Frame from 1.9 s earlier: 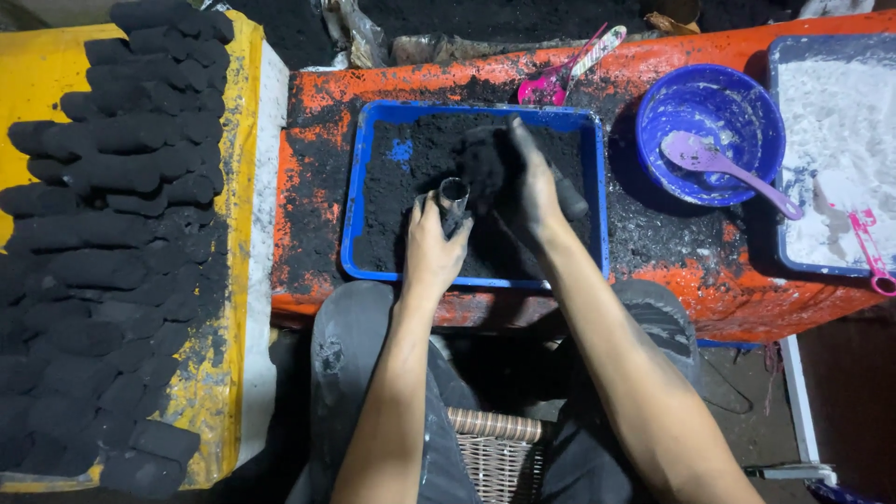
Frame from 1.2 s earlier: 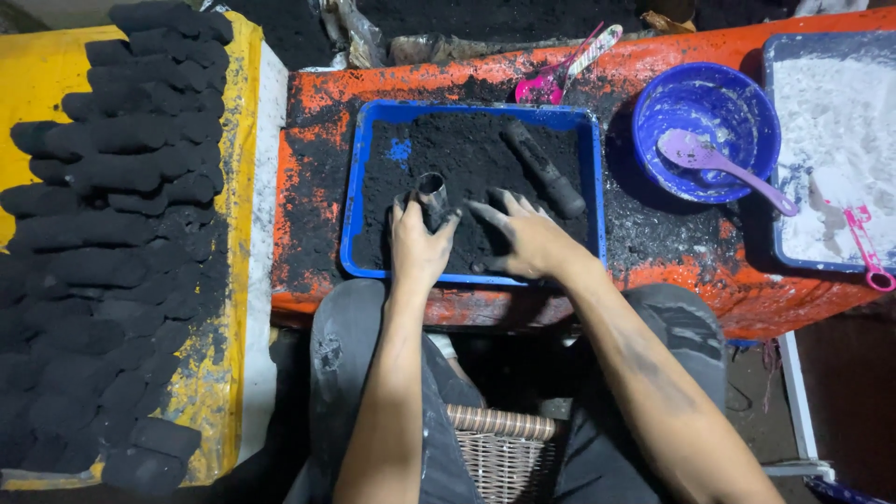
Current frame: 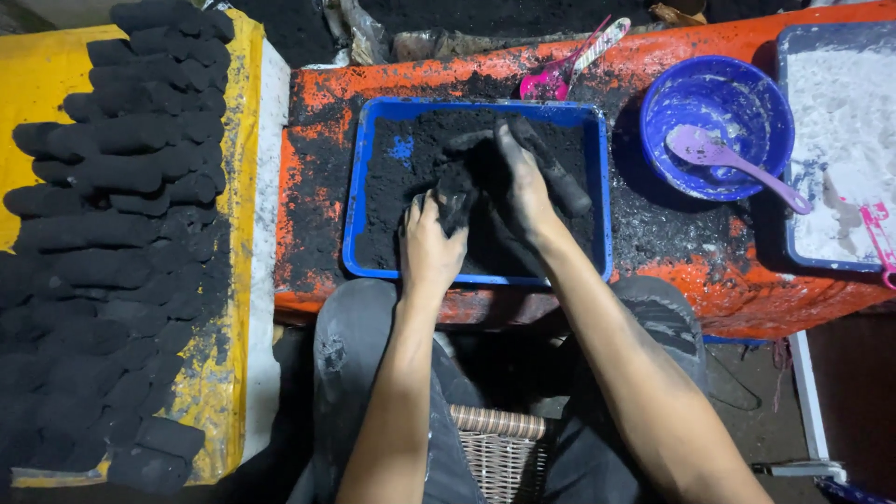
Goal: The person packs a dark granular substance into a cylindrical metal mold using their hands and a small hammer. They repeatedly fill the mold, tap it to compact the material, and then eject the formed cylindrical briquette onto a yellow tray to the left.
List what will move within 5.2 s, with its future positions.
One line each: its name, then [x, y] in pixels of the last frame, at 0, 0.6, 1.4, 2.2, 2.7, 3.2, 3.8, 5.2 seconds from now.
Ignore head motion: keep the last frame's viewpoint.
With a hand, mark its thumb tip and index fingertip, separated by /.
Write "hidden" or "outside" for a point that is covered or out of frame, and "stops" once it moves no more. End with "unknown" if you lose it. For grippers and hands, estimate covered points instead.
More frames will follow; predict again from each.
metal tube mold: [454, 199] [435, 199] [448, 200] [438, 198] [447, 201] [454, 201] [447, 213] [430, 201]
right hand: [504, 129]/[485, 124] [494, 250]/[478, 209] [528, 120]/[512, 131] [481, 261]/[469, 210] [527, 146]/[515, 157] [521, 109]/[482, 124] [443, 224]/[440, 198] [512, 162]/[511, 162]

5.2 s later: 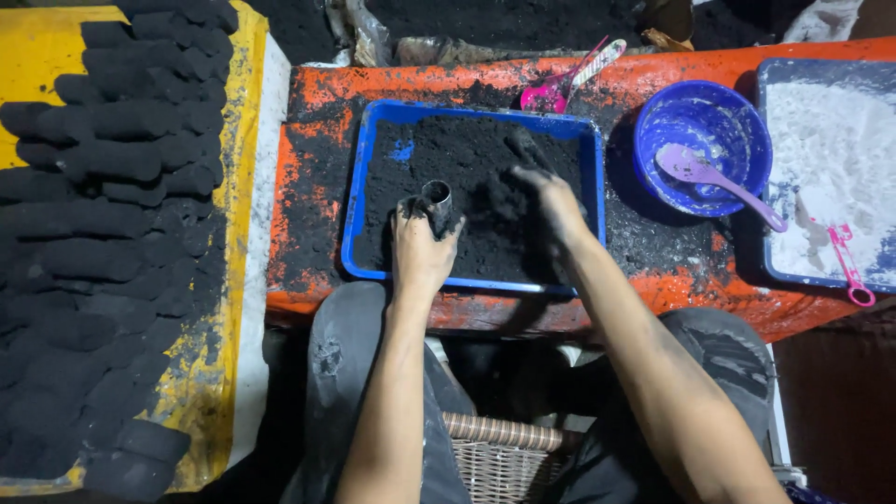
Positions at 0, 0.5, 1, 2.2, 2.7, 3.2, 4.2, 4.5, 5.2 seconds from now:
metal tube mold: [437, 203] [448, 206] [451, 211] [443, 210] [449, 211] [456, 211] [456, 218] [456, 220] [471, 216]
dark tamping rod: [529, 151] [529, 151] [529, 151] [529, 151] [529, 151] [529, 151] [529, 151] [529, 151] [572, 165]
left hand: [458, 220]/[436, 211] [465, 224]/[445, 207] [457, 221]/[449, 208] [464, 224]/[448, 216] [468, 226]/[451, 214] [467, 229]/[449, 211] [465, 230]/[447, 214] [470, 234]/[448, 222] [483, 235]/[468, 195]
right hand: [518, 169]/[514, 169] [551, 119]/[522, 132] [466, 171]/[460, 162] [532, 272]/[497, 236] [537, 158]/[532, 164] [522, 111]/[488, 139] [451, 231]/[454, 223] [527, 181]/[527, 164] [596, 158]/[605, 145]

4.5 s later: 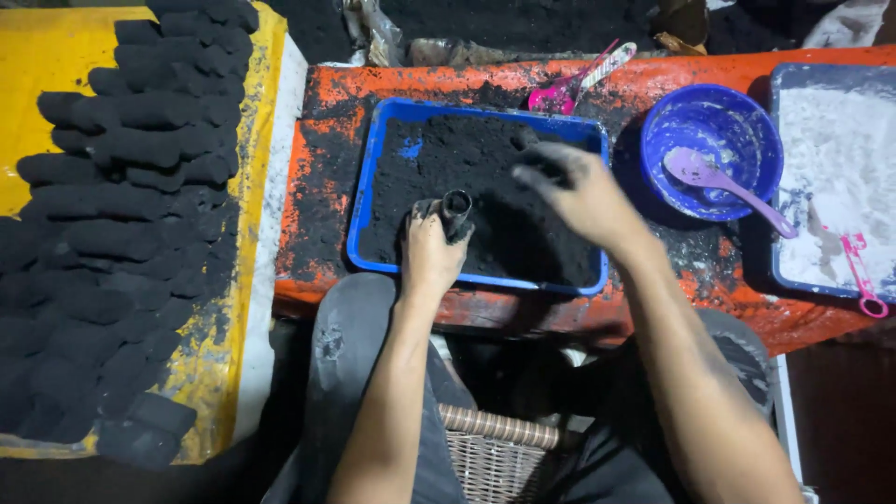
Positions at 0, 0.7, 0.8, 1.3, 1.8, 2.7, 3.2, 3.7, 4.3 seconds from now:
dark tamping rod: [532, 144] [567, 160] [566, 142] [494, 160] [504, 163] [489, 175] [461, 173] [461, 171] [468, 182]
left hand: [468, 226]/[447, 215] [479, 227]/[466, 187] [480, 217]/[465, 185] [468, 219]/[457, 178] [465, 216]/[470, 184] [467, 232]/[469, 196] [469, 228]/[461, 211] [462, 225]/[455, 193] [462, 232]/[460, 201]
right hand: [520, 173]/[521, 157] [590, 152]/[600, 140] [588, 133]/[601, 127] [542, 161]/[534, 110] [526, 142]/[569, 137] [531, 159]/[534, 160] [485, 175]/[497, 162] [478, 167]/[501, 148] [472, 167]/[492, 150]

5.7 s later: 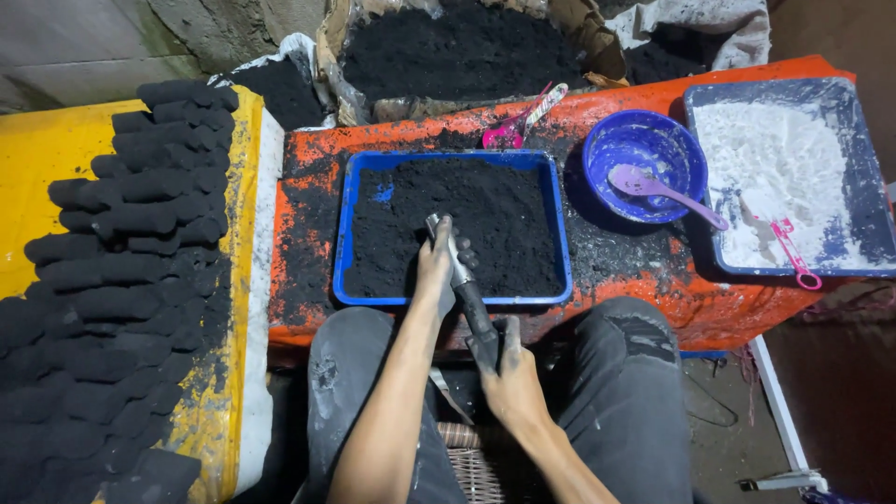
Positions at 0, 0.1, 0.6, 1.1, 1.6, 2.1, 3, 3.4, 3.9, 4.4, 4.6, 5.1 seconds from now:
metal tube mold: [448, 252] [449, 251] [458, 254] [479, 261] [456, 256] [524, 244] [528, 240] [527, 239] [526, 239] [508, 242] [476, 252] [445, 249]
dark tamping rod: [477, 316] [478, 315] [481, 317] [491, 313] [476, 309] [521, 297] [529, 292] [528, 292] [531, 292] [523, 294] [499, 302] [485, 299]
short black briquette piece: hidden hidden [445, 206] [468, 208] [471, 208] [468, 206] [492, 224] [490, 224] [448, 205] [448, 204] hidden hidden
small black briquette lump: hidden hidden hidden hidden [435, 203] [524, 202] [527, 196] [525, 197] [522, 197] [498, 197] [458, 204] [437, 195]
left hand: [447, 218]/[458, 230] [449, 219]/[458, 231] [464, 224]/[469, 233] [493, 226]/[476, 241] [458, 210]/[437, 225] [470, 224]/[454, 193] [490, 245]/[491, 208] [487, 244]/[488, 209] [445, 218]/[441, 220] [463, 207]/[446, 192] [488, 207]/[459, 200] [410, 203]/[417, 219]
right hand: [479, 348]/[512, 311] [477, 345]/[499, 317] [473, 332]/[511, 296] [476, 308]/[501, 297] [464, 306]/[482, 281] [528, 272]/[517, 298] [530, 274]/[522, 289] [529, 272]/[522, 285] [523, 278]/[518, 280] [516, 281]/[515, 279] [491, 288]/[489, 283] [483, 314]/[490, 292]

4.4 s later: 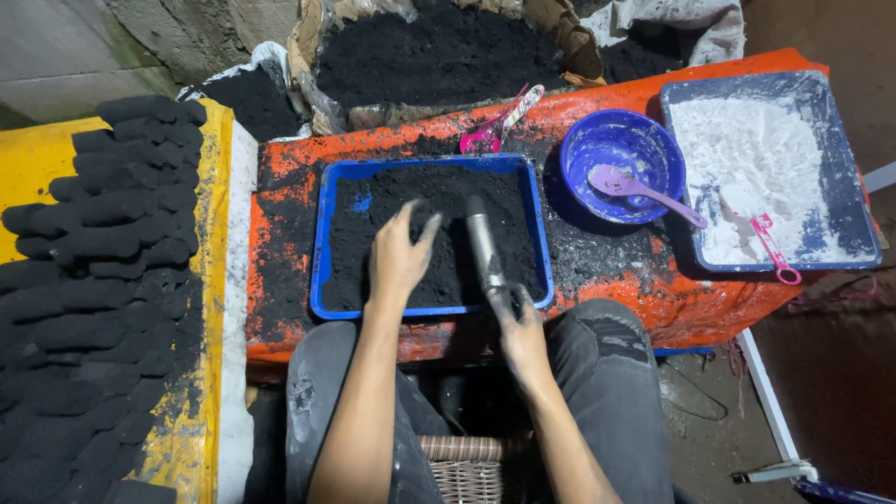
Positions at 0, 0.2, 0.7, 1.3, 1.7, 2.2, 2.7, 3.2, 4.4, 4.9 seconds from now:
metal tube mold: [484, 251] [452, 263] [420, 261] [426, 204] [431, 231] [398, 246] [384, 243] [408, 210] [400, 240] [392, 237]
dark tamping rod: [503, 302] [477, 313] [460, 311] [496, 229] [501, 237] [476, 247] [534, 231] [501, 233] stops
small black briquette lump: [475, 204] [434, 213] [413, 204] [386, 193] [346, 183] stops
left hand: [437, 217]/[421, 202] [462, 217]/[434, 210] [384, 215]/[394, 229] [408, 194]/[387, 207] [412, 206]/[410, 222] [367, 220]/[368, 222] [348, 218]/[351, 217] [366, 213]/[383, 215] [422, 245]/[404, 228] [414, 238]/[395, 226]
right hand: [494, 290]/[494, 288] [467, 300]/[467, 294] [459, 328]/[466, 304] [504, 237]/[523, 223] [521, 237]/[551, 225] [508, 242]/[520, 237] [588, 216]/[571, 237] [509, 265]/[525, 229] [445, 297]/[444, 243] [455, 248]/[462, 225]

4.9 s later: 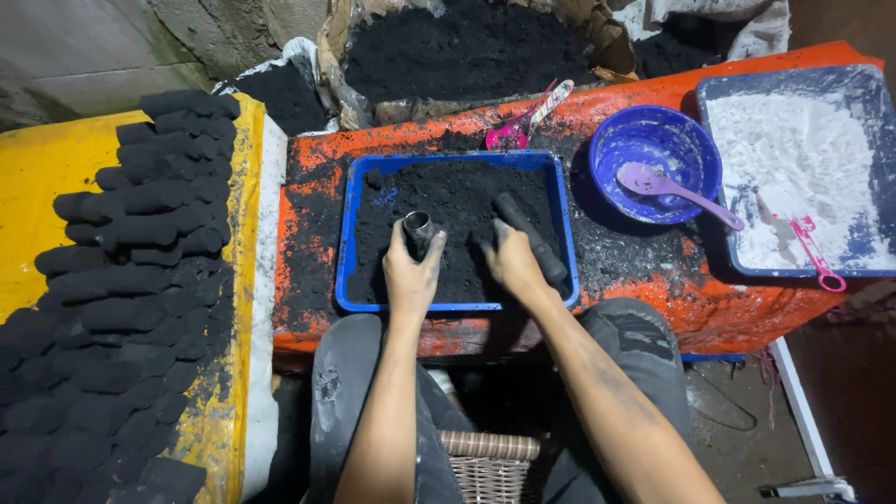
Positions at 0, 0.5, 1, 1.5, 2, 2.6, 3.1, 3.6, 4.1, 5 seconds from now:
metal tube mold: [417, 232] [419, 233] [417, 232] [406, 231] [408, 231] [413, 233] [413, 231] [416, 231] [394, 224] [402, 222]
left hand: [440, 234]/[421, 221] [439, 235]/[420, 222] [440, 236]/[420, 221] [427, 232]/[406, 219] [429, 230]/[409, 218] [434, 233]/[416, 220] [434, 231]/[416, 218] [436, 229]/[416, 217] [415, 222]/[394, 208] [422, 218]/[404, 206]
right hand: [480, 244]/[487, 222] [481, 231]/[490, 216] [483, 233]/[490, 215] [454, 280]/[443, 237] [459, 214]/[467, 208] [465, 216]/[483, 199] [480, 240]/[476, 206] [475, 279]/[469, 263] [427, 285]/[421, 209] [465, 194]/[478, 211]

